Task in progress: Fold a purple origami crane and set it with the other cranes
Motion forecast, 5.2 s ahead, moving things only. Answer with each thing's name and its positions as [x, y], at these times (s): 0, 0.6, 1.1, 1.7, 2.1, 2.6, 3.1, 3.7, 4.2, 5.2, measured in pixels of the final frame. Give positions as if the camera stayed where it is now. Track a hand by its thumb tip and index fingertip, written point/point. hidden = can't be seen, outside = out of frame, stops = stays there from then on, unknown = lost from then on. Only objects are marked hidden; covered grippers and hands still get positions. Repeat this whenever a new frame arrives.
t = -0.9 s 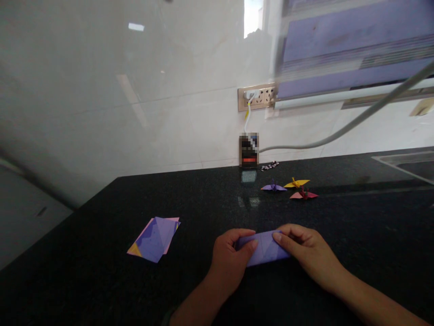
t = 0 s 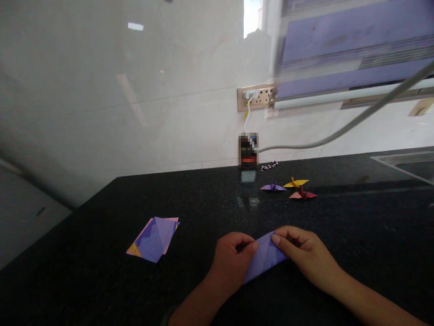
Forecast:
folded purple origami paper: [264, 255] [264, 256] [264, 255] [264, 255] [266, 259] [269, 255] [258, 247] [269, 246] [261, 245] [260, 244]
left hand: [255, 244]/[259, 249] [256, 245]/[259, 247] [257, 246]/[259, 246] [256, 244]/[259, 248] [260, 249]/[261, 257] [262, 246]/[262, 256] [251, 235]/[253, 243] [261, 244]/[263, 250] [258, 248]/[255, 226] [242, 236]/[249, 235]
right hand: [273, 238]/[272, 246] [273, 238]/[271, 246] [274, 236]/[274, 247] [274, 236]/[275, 247] [271, 240]/[271, 244] [264, 252]/[268, 262] [269, 241]/[273, 252] [276, 233]/[277, 242] [281, 250]/[274, 251] [281, 246]/[275, 249]

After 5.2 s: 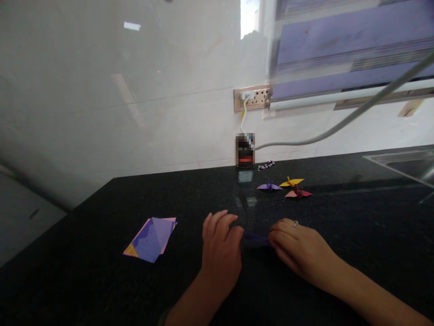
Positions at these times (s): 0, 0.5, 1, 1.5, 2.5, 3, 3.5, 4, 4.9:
folded purple origami paper: [256, 241] [263, 251] [257, 236] [260, 248] [254, 255] [251, 248] [254, 246] [260, 248] [269, 275]
left hand: [238, 234]/[245, 233] [256, 249]/[262, 255] [240, 231]/[242, 238] [249, 236]/[251, 243] [244, 231]/[245, 237] [239, 224]/[249, 235] [248, 231]/[259, 238] [253, 236]/[264, 239] [258, 243]/[261, 248]
right hand: [276, 243]/[270, 246] [273, 253]/[265, 254] [283, 231]/[278, 231] [274, 246]/[271, 253] [276, 262]/[257, 262] [272, 267]/[254, 262] [267, 253]/[275, 267] [267, 242]/[276, 257] [265, 249]/[272, 260]

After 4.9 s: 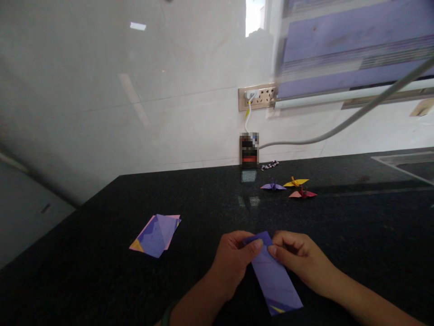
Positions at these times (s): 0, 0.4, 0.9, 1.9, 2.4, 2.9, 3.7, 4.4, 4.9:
folded purple origami paper: [272, 273] [278, 287] [272, 277] [249, 243] [252, 246] [258, 262] [255, 244] [259, 240] [260, 240]
left hand: [262, 241]/[264, 247] [269, 251]/[269, 260] [265, 247]/[267, 258] [238, 222]/[241, 226] [240, 223]/[243, 228] [248, 232]/[248, 237] [249, 228]/[256, 240] [261, 241]/[265, 231] [256, 235]/[265, 235]
right hand: [268, 247]/[276, 259] [270, 239]/[274, 255] [268, 243]/[269, 253] [272, 234]/[268, 245] [261, 254]/[273, 274] [275, 257]/[259, 252] [268, 249]/[272, 260] [269, 240]/[275, 252] [269, 240]/[274, 252]

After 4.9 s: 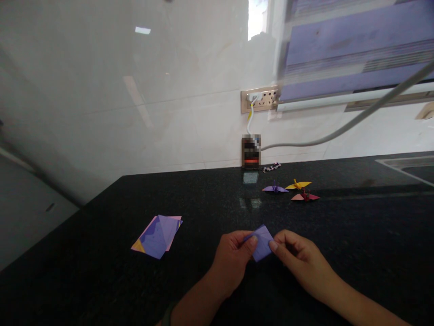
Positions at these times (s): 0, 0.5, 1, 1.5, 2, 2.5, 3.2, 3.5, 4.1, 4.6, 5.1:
folded purple origami paper: [262, 243] [267, 250] [267, 251] [272, 267] [274, 269] [267, 258] [267, 258] [266, 256] [266, 255] [265, 255] [261, 252]
left hand: [258, 238]/[267, 238] [262, 244]/[270, 246] [261, 244]/[270, 254] [267, 253]/[272, 263] [267, 256]/[268, 274] [260, 246]/[264, 260] [260, 248]/[263, 262] [259, 246]/[264, 259] [258, 245]/[262, 259] [258, 244]/[261, 259] [255, 240]/[259, 255]

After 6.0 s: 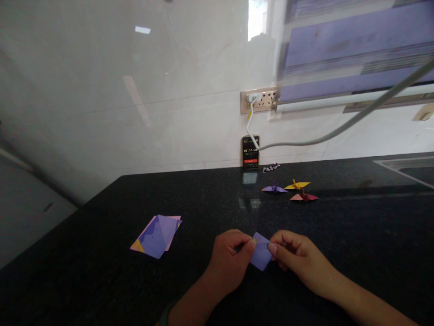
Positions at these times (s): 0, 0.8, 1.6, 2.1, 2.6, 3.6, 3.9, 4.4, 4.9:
folded purple origami paper: [260, 251] [260, 250] [259, 247] [260, 248] [275, 270] [273, 263] [269, 259] [267, 253] [261, 243]
left hand: [254, 241]/[258, 255] [253, 240]/[256, 254] [251, 237]/[253, 249] [253, 238]/[255, 252] [270, 269]/[261, 277] [264, 254]/[252, 273] [262, 250]/[258, 270] [259, 245]/[256, 265] [252, 235]/[251, 255]
right hand: [269, 245]/[273, 257] [269, 245]/[272, 255] [270, 244]/[269, 249] [270, 239]/[273, 251] [272, 244]/[276, 255] [271, 244]/[282, 260] [272, 244]/[273, 256] [270, 241]/[282, 260] [273, 238]/[279, 255]

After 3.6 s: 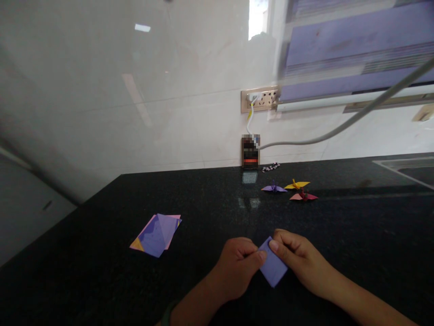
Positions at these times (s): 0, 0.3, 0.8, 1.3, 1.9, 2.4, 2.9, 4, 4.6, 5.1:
folded purple origami paper: [272, 263] [268, 258] [266, 252] [260, 243] [259, 247] [267, 251] [263, 253] [262, 243] [260, 242] [263, 238]
left hand: [264, 253]/[252, 273] [261, 249]/[257, 269] [258, 244]/[255, 264] [252, 234]/[250, 255] [254, 235]/[255, 246] [262, 247]/[261, 261] [259, 243]/[258, 252] [263, 247]/[265, 254] [262, 246]/[261, 255] [256, 240]/[254, 249]
right hand: [270, 243]/[281, 259] [271, 244]/[272, 255] [270, 240]/[282, 259] [272, 238]/[278, 254] [269, 244]/[274, 255] [270, 245]/[278, 259] [270, 245]/[275, 260] [266, 248]/[272, 263] [265, 250]/[271, 261] [271, 239]/[276, 252]

